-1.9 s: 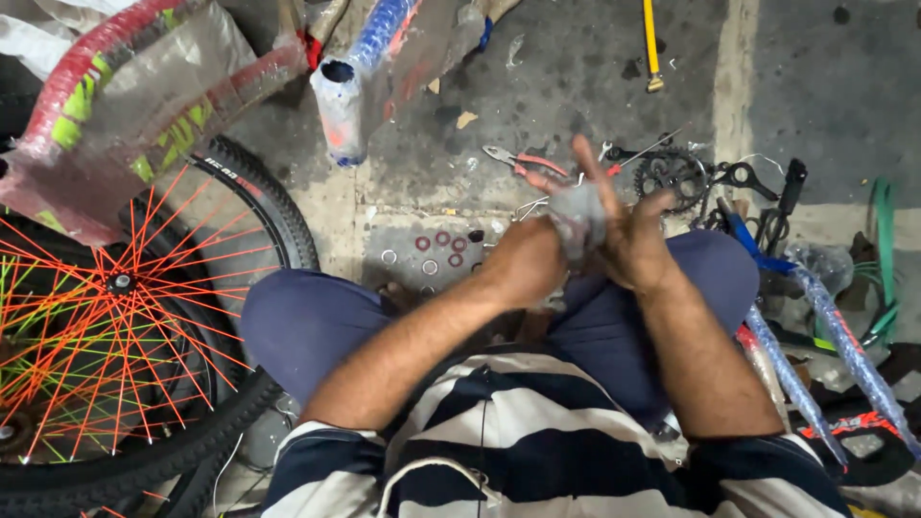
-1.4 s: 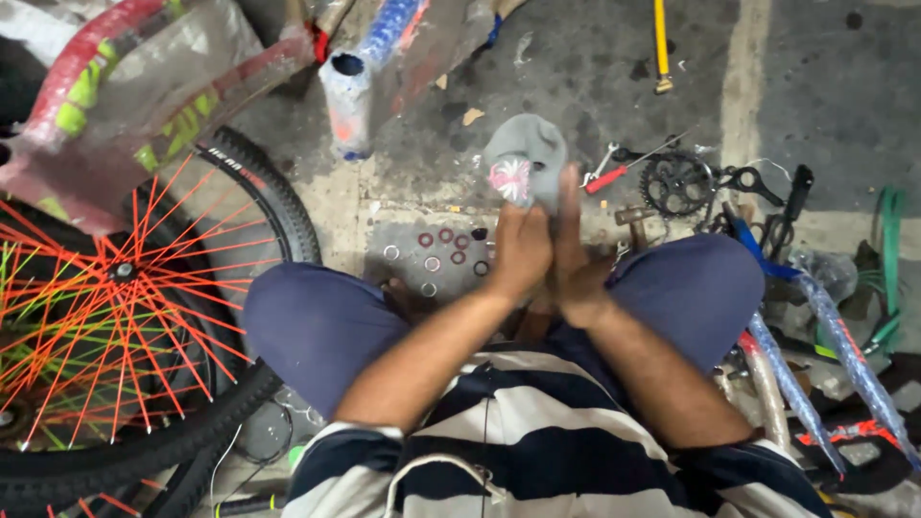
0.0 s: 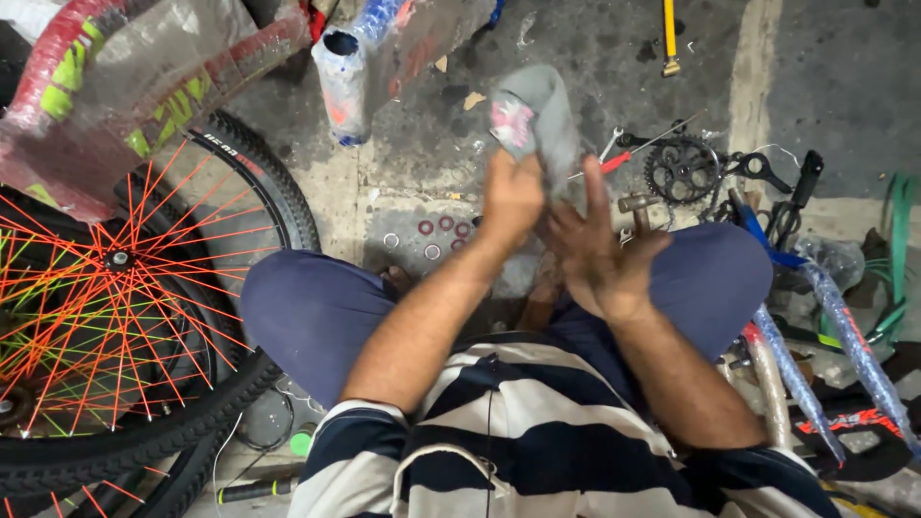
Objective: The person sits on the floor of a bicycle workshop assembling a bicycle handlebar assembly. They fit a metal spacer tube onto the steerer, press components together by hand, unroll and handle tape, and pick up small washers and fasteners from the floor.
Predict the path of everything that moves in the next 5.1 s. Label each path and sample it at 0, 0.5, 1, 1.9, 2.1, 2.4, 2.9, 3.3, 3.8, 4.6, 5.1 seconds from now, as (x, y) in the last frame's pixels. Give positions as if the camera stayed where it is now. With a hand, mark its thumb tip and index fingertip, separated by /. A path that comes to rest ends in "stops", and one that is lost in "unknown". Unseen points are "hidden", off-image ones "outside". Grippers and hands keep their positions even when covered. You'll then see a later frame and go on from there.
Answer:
grey cloth rag: (535, 122) (568, 142) (540, 147) (549, 171) (530, 161) (556, 163) (550, 150) (568, 159) (539, 161) (586, 185) (542, 175)
left hand: (527, 150)/(534, 139) (552, 183)/(548, 158) (529, 147)/(542, 156) (567, 190)/(567, 175) (535, 155)/(540, 144) (548, 180)/(549, 174) (549, 171)/(544, 172) (556, 170)/(549, 177) (528, 165)/(544, 174) (544, 203)/(541, 190) (493, 166)/(483, 185)
right hand: (681, 243)/(595, 161) (619, 246)/(585, 174) (522, 264)/(530, 226) (586, 223)/(570, 208) (597, 224)/(553, 201) (589, 217)/(568, 197) (584, 245)/(570, 224) (567, 262)/(547, 242) (549, 282)/(532, 250) (638, 206)/(631, 166) (489, 237)/(502, 171)

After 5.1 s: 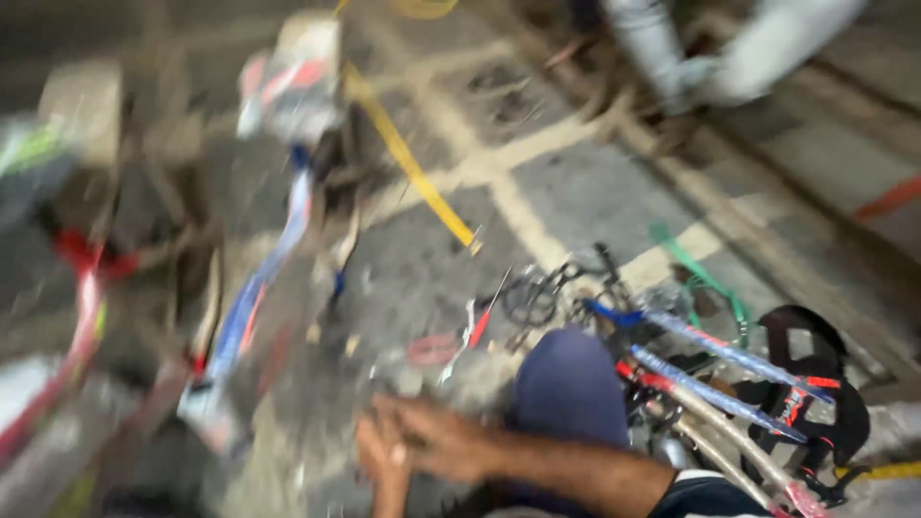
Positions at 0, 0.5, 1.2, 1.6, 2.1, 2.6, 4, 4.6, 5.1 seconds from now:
grey cloth rag: (429, 373) (396, 387) (405, 412) (416, 376) (435, 374) (443, 375) (450, 378) (430, 374) (443, 399)
left hand: (384, 396)/(387, 414) (410, 352)/(415, 357) (363, 413)/(353, 395) (408, 383)/(404, 364) (409, 387)/(396, 362) (421, 396)/(412, 366) (419, 395)/(406, 367) (417, 394)/(408, 373) (394, 391)/(406, 370)
right hand: (394, 460)/(381, 401) (428, 422)/(400, 410) (461, 499)/(416, 396) (485, 385)/(410, 363) (502, 391)/(429, 340) (497, 379)/(427, 348) (452, 401)/(421, 396) (470, 382)/(419, 410) (442, 414)/(430, 404)

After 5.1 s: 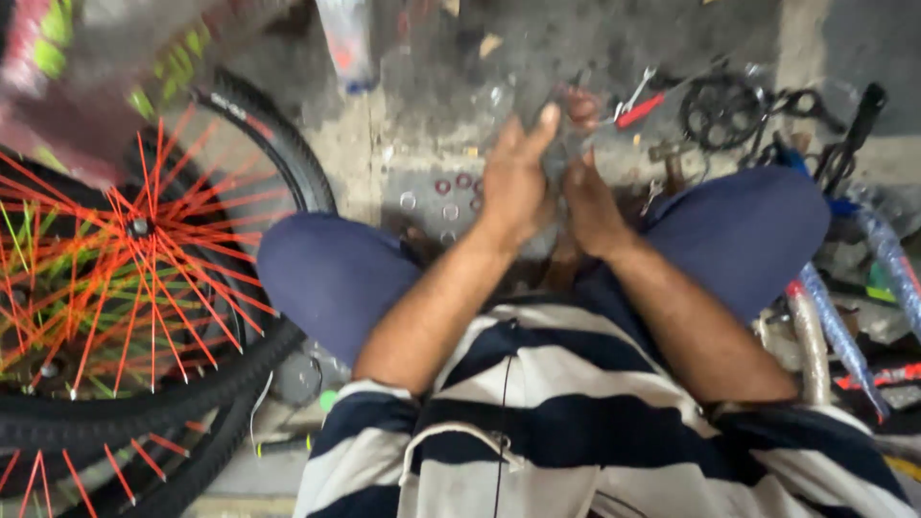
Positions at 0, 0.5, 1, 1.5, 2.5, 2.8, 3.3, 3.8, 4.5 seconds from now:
grey cloth rag: (561, 155) (615, 133) (607, 125) (612, 91) (626, 99) stops
left hand: (545, 112)/(567, 95) (601, 152)/(597, 89) (522, 178)/(520, 155) (524, 192)/(519, 172) (486, 235)/(489, 219) (488, 241)/(489, 220) (498, 250)/(493, 235) (499, 249)/(491, 234) (486, 250)/(480, 236)
right hand: (566, 171)/(555, 153) (599, 152)/(613, 145) (644, 91)/(638, 83) (620, 83)/(648, 45) (609, 329)/(617, 317) (706, 307)/(713, 312) (705, 291)/(719, 306) (714, 293)/(725, 301) (643, 250)/(645, 238)

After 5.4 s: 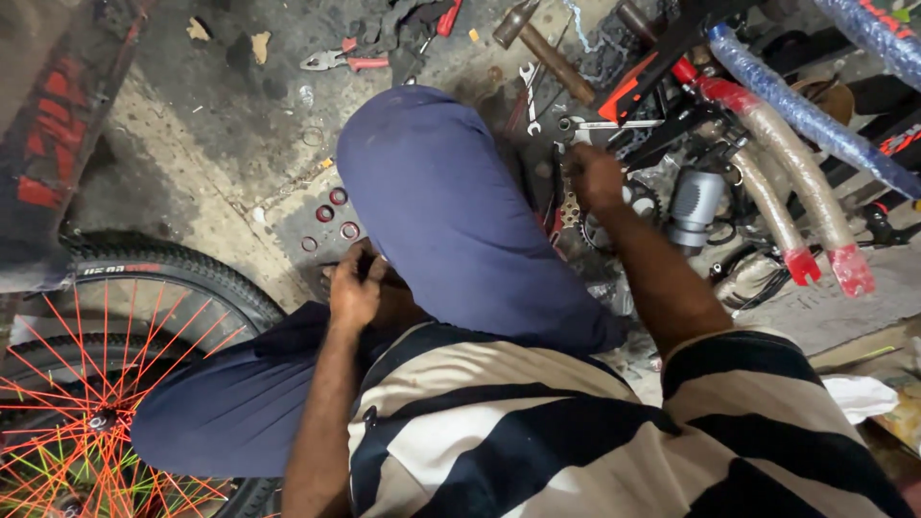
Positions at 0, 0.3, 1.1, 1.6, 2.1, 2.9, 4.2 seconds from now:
small shiny metal part: hidden hidden (532, 228) (223, 210) (322, 255) (338, 171) (374, 457)
left hand: (385, 258)/(370, 245) (383, 262)/(372, 251) (492, 275)/(493, 230) (236, 214)/(226, 197) (320, 252)/(317, 242) (340, 187)/(338, 150) (361, 458)/(359, 451)
right hand: (562, 155)/(558, 144) (519, 164)/(515, 154) (553, 206)/(566, 176) (536, 138)/(538, 126) (547, 80)/(558, 71) (361, 175)/(351, 171) (334, 194)/(321, 187)

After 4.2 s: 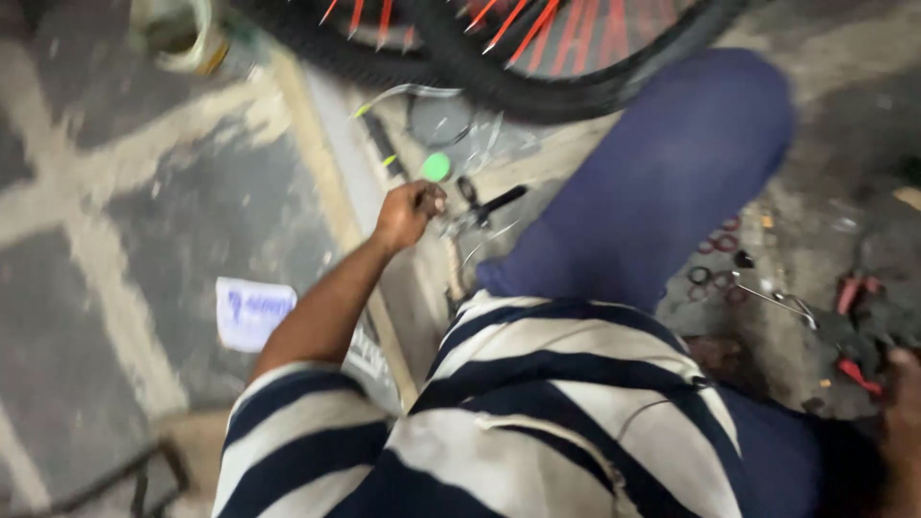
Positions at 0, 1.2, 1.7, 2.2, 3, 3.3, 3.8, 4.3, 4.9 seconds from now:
small clear plastic packet: hidden hidden hidden hidden hidden hidden outside (899, 383) (866, 375)
right hand: (861, 357)/(871, 345) (890, 351)/outside (876, 413)/(916, 405) outside outside outside outside outside outside

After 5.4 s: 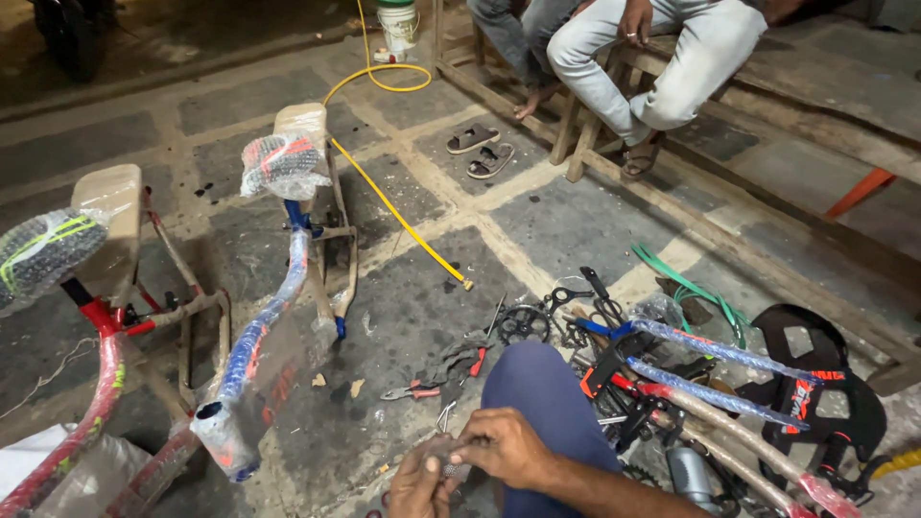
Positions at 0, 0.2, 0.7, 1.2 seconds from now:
small clear plastic packet: (448, 460) (438, 460) (375, 495) (376, 517)
left hand: (431, 457)/(440, 441) (420, 457)/(429, 442) (374, 504)/(367, 490) outside/(363, 507)
right hand: (457, 459)/(463, 447) (470, 454)/(466, 437) (619, 486)/(624, 483) (596, 470)/(594, 463)

